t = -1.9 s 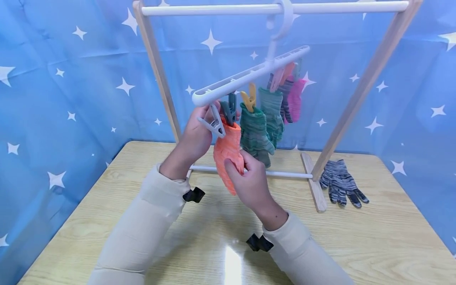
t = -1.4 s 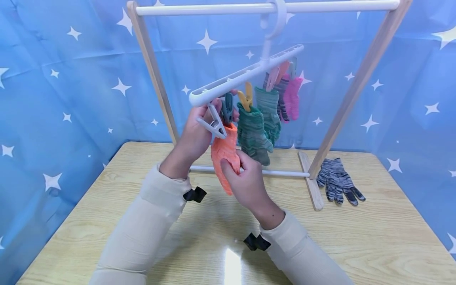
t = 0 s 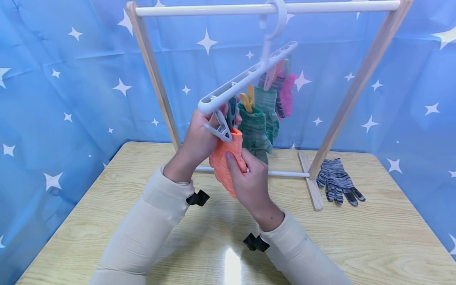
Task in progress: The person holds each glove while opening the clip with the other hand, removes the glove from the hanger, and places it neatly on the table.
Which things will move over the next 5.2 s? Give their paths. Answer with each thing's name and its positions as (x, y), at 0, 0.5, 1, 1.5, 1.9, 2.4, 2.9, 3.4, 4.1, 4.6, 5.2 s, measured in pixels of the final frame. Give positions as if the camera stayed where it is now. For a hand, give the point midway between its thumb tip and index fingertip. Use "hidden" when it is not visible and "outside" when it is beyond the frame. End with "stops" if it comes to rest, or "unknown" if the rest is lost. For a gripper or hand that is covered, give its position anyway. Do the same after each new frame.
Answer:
dark teal clip: (231, 113) (229, 112) (228, 112) (230, 112) (231, 113) (228, 110) (226, 106) (230, 105) stops
left hand: (240, 102) (238, 102) (238, 102) (239, 101) (239, 101) (233, 97) (224, 104) (199, 119) (174, 120) (185, 130) (185, 132)
right hand: (231, 155) (231, 155) (231, 155) (233, 157) (233, 157) (233, 158) (232, 158) (231, 160) (229, 162) (227, 163) (229, 167)

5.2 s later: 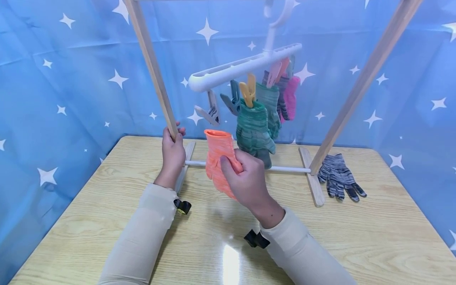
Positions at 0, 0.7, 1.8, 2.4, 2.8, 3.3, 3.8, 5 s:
orange knit glove: (221, 162) (234, 173) (273, 190) (304, 205) (321, 213) (335, 218) (344, 230) (351, 238)
right hand: (230, 164) (244, 172) (280, 181) (312, 190) (329, 197) (348, 208) (356, 213) (358, 223)

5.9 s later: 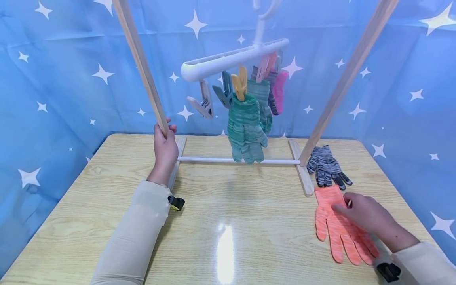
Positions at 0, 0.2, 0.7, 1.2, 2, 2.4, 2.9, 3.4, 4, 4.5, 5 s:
right hand: (344, 211) (344, 209) (341, 193) (310, 173) (276, 140) (264, 127) (252, 125) (252, 131) (258, 134) (258, 136) (255, 137)

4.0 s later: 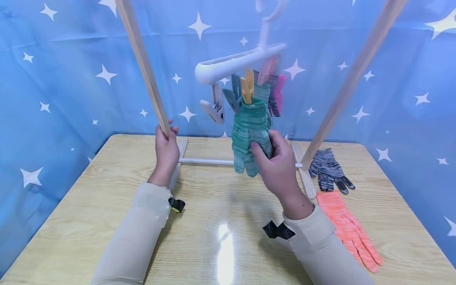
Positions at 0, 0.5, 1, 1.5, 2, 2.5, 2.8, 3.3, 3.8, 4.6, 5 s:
green knit glove: (251, 136) (250, 137) (249, 139) (247, 140) (246, 140) (244, 141) (244, 142) stops
left hand: (177, 125) (178, 125) (170, 121) (172, 114) (220, 96) (240, 93) (242, 83) (251, 84) (254, 81) (253, 77) (252, 76)
right hand: (260, 137) (259, 139) (257, 141) (256, 142) (254, 142) (253, 143) (253, 142) (251, 143) stops

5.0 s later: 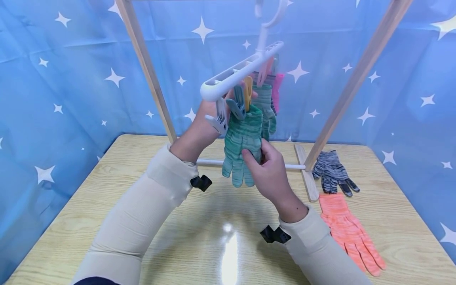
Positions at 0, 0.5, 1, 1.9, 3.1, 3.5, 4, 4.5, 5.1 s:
left hand: (251, 79) (249, 81) (253, 80) (251, 75) (247, 77) (233, 86) (197, 112) (162, 121) (176, 124)

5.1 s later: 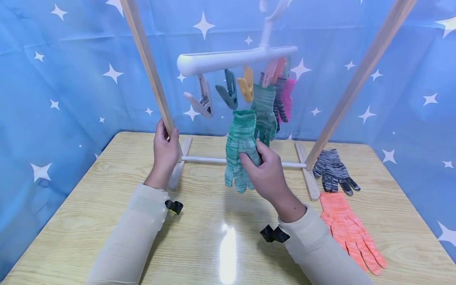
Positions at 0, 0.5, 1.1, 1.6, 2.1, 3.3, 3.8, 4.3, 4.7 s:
green knit glove: (242, 150) (241, 151) (249, 160) (266, 171) (279, 181) (291, 199) (296, 197) (293, 202) (292, 202)
right hand: (246, 152) (247, 153) (254, 160) (271, 168) (282, 175) (298, 185) (308, 182) (305, 189) (304, 191)

